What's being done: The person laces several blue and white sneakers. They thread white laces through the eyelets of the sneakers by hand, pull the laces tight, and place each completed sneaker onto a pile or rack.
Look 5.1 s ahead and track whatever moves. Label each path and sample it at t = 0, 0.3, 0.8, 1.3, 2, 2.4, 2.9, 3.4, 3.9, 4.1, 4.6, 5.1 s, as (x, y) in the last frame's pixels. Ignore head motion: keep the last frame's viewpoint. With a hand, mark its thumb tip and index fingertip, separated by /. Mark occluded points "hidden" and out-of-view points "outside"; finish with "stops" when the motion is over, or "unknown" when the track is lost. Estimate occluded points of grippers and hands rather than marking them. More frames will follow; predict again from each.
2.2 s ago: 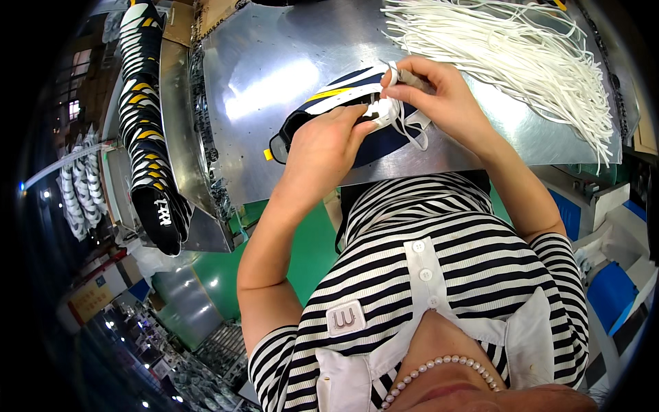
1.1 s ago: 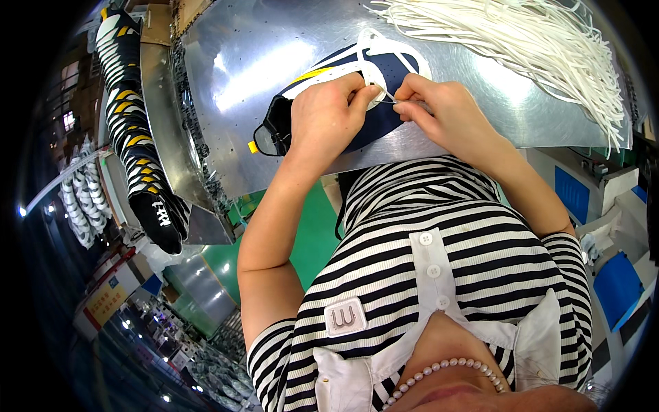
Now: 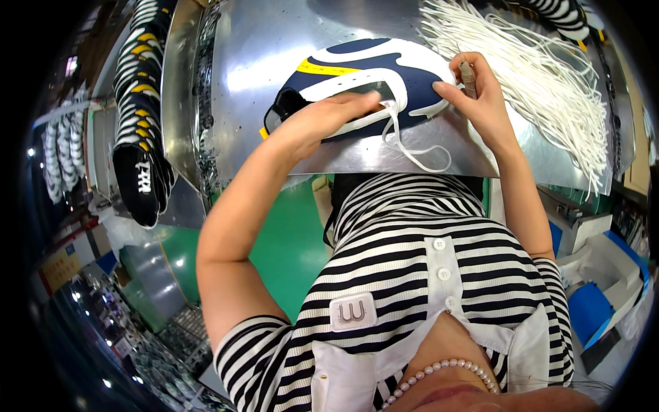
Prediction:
navy and white sneaker upper: (366, 88) (360, 93) (376, 92) (407, 97) (393, 109) (399, 108) (408, 110) (406, 108) (401, 110) (400, 112) (402, 113) (406, 111)
white shoelace: (402, 139) (402, 141) (406, 127) (418, 106) (425, 117) (430, 123) (430, 123) (430, 122) (431, 120) (394, 75) (444, 110) (432, 104)
lacing hook tool: (467, 77) (463, 86) (471, 92) (495, 108) (452, 91) (443, 102) (437, 105) (439, 88) (440, 72) (440, 67) (442, 77) (443, 70)
left hand: (381, 96)/(376, 111) (387, 101)/(386, 104) (356, 82)/(353, 77) (355, 122)/(360, 113) (405, 92)/(400, 111) (420, 94)/(413, 97) (416, 102)/(412, 115) (409, 98)/(405, 121) (420, 108)/(417, 100) (199, 74)/(205, 40) (396, 140)/(402, 125) (385, 110)/(381, 96)
right hand: (433, 87)/(451, 69) (429, 92)/(450, 79) (442, 94)/(459, 88) (474, 107)/(488, 104) (431, 92)/(430, 83) (429, 104)/(435, 91) (434, 107)/(439, 103) (426, 98)/(432, 95) (427, 76)/(429, 62) (436, 73)/(441, 63) stops

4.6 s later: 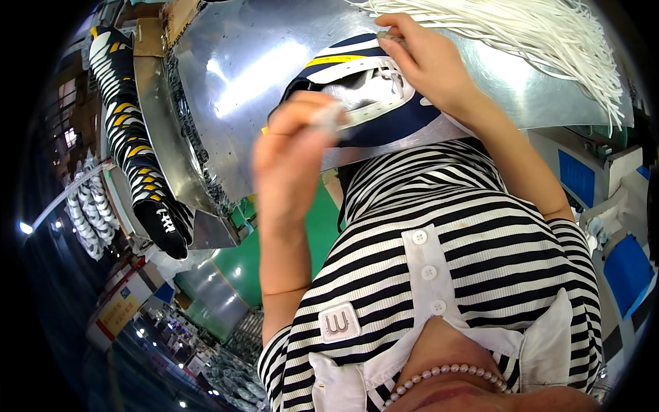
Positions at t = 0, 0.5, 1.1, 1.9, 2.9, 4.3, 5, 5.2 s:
navy and white sneaker upper: (360, 93) (366, 88) (358, 86) (363, 93) (356, 106) (364, 94) (364, 70) (354, 43)
white shoelace: (376, 84) (370, 79) (378, 84) (382, 88) (388, 104) (390, 90) (392, 63) (380, 44)
lacing hook tool: (390, 38) (390, 30) (414, 107) (421, 92) (380, 66) (406, 63) (443, 92) (466, 106)
left hand: (329, 140)/(331, 121) (320, 108)/(309, 95) (366, 104)/(344, 94) (373, 116)/(363, 110) (376, 99)/(336, 72) (358, 86)/(336, 65) (387, 93)/(372, 81) (376, 74)/(357, 68)
right hand: (383, 40)/(381, 23) (384, 37)/(386, 20) (406, 109)/(407, 95) (406, 104)/(404, 89) (360, 82)/(362, 81) (403, 79)/(399, 56) (429, 102)/(433, 90) (437, 113)/(435, 105)

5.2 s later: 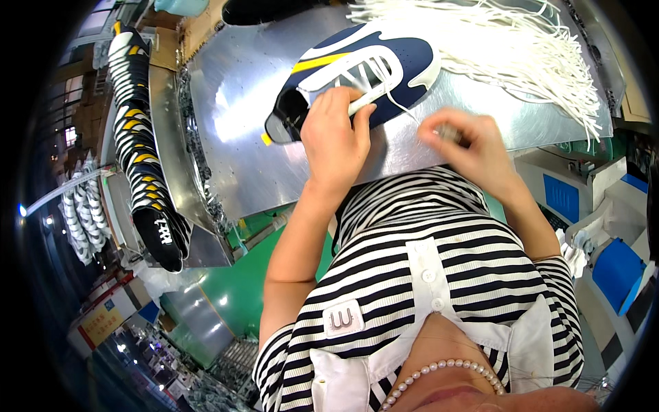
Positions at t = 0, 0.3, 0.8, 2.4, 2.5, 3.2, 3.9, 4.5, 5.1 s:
navy and white sneaker upper: (355, 78) (332, 63) (327, 63) (355, 92) (357, 92) (355, 104) (366, 117) (343, 130) (344, 129)
white shoelace: (377, 80) (375, 80) (351, 70) (387, 87) (388, 88) (384, 130) (377, 128) stops
lacing hook tool: (447, 133) (410, 100) (389, 95) (411, 110) (410, 110) (390, 112) (384, 101) (380, 93) (381, 105)
left hand: (372, 106)/(357, 100) (364, 109)/(360, 101) (348, 108)/(341, 99) (382, 108)/(364, 102) (382, 110)/(365, 102) (374, 136)/(373, 132) (381, 144)/(374, 130) (362, 115)/(336, 102) (360, 124)/(339, 104)
right hand: (422, 139)/(420, 133) (388, 105)/(379, 101) (368, 106)/(370, 107) (404, 112)/(410, 108) (405, 112)/(410, 108) (398, 123)/(383, 104) unknown

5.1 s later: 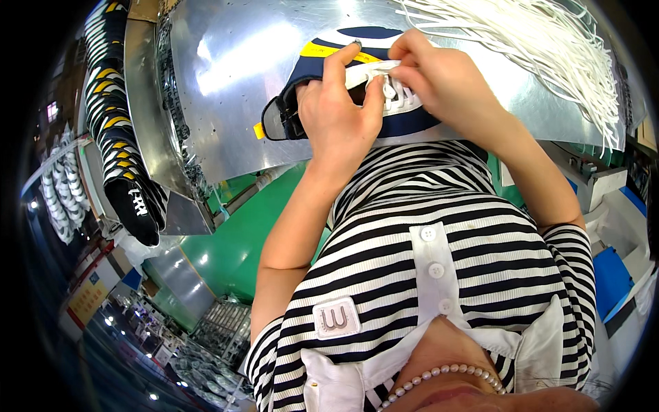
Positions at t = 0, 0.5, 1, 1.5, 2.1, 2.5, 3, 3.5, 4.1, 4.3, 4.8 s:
navy and white sneaker upper: (358, 84) (359, 84) (365, 86) (367, 86) (377, 71) (376, 66) (377, 68) (383, 83) stops
white shoelace: (396, 89) (390, 86) (389, 94) (387, 89) (400, 73) (394, 57) (400, 63) (417, 81) (411, 83) (407, 84) (414, 83)
lacing hook tool: (408, 62) (423, 57) (412, 85) (432, 95) (430, 102) (423, 76) (422, 98) (454, 62) (437, 46) (434, 53) (433, 52)
left hand: (378, 80)/(355, 53) (373, 76)/(339, 41) (381, 83)/(357, 37) (377, 60)/(356, 31) (377, 107)/(366, 85) (392, 98)/(372, 81) (393, 96)/(378, 79) (397, 117)/(392, 97) (376, 94)/(380, 89) (372, 92)/(355, 79) (376, 110)/(398, 94)
right hand: (392, 71)/(397, 57) (406, 64)/(408, 49) (403, 85)/(390, 70) (403, 115)/(398, 106) (409, 105)/(412, 101) (391, 77)/(397, 77) (416, 100)/(423, 97) (442, 69)/(440, 62) (411, 46)/(416, 34) (407, 52)/(410, 41) (409, 54)/(411, 42)

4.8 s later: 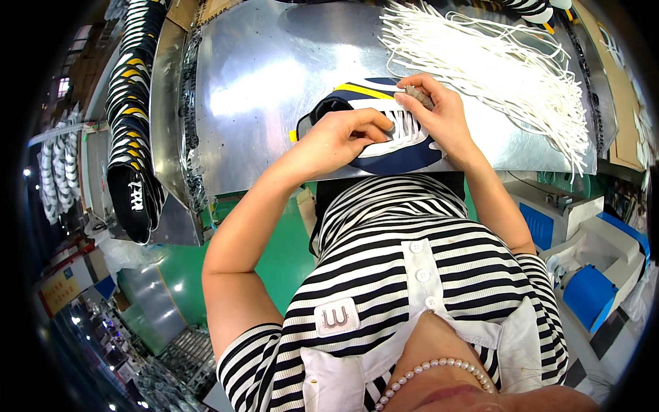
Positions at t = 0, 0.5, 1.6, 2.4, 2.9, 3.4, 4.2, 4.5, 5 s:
navy and white sneaker upper: (377, 126) (382, 127) (194, 68) stops
white shoelace: (402, 126) (393, 126) (197, 70) stops
lacing hook tool: (418, 97) (417, 95) (502, 44) (541, 54) hidden hidden (401, 86) (424, 84) (428, 108)
navy and white sneaker upper: hidden outside outside (322, 2) (366, 71) (358, 54) (350, 105) (372, 95) (360, 98)
white shoelace: hidden hidden hidden (537, 42) (568, 51) (625, 231) (377, 76) (398, 72) (411, 126)
left hand: (368, 142)/(387, 130) (320, 139)/(316, 126) (251, 45)/(232, 42) outside (433, 85)/(416, 58) (353, 58)/(361, 35) (364, 72)/(374, 100) (387, 68)/(407, 84) (394, 94)/(399, 92)
right hand: (399, 97)/(402, 88) (400, 97)/(404, 87) (487, 40)/(489, 33) (542, 44)/(548, 50) (585, 44)/(583, 39) unknown

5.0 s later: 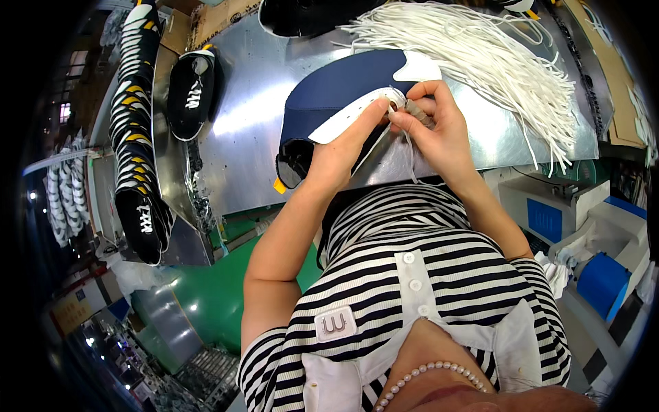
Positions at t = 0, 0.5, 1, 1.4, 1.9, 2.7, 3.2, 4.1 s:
lacing hook tool: (418, 113) (409, 121) (381, 117) (401, 100) (426, 80) (415, 155) (460, 151) (415, 131)
navy and white sneaker upper: (350, 111) (347, 117) (329, 146) (335, 155) (342, 116) (330, 68) (342, 116) (337, 122)
white shoelace: (404, 134) (393, 133) (381, 131) (390, 165) (386, 156) (374, 105) (402, 136) (383, 103)
left hand: (383, 104)/(389, 101) (377, 109)/(384, 107) (367, 127)/(366, 116) (374, 130)/(376, 123) (345, 101)/(352, 109) (340, 94)/(330, 81) (353, 127)/(345, 112) (368, 116)/(360, 114)
right hand: (395, 115)/(407, 100) (403, 119)/(404, 119) (388, 122)/(392, 114) (378, 119)/(386, 115) (394, 92)/(397, 75) (396, 170)/(398, 170) (438, 161)/(434, 154) (397, 127)/(400, 127)

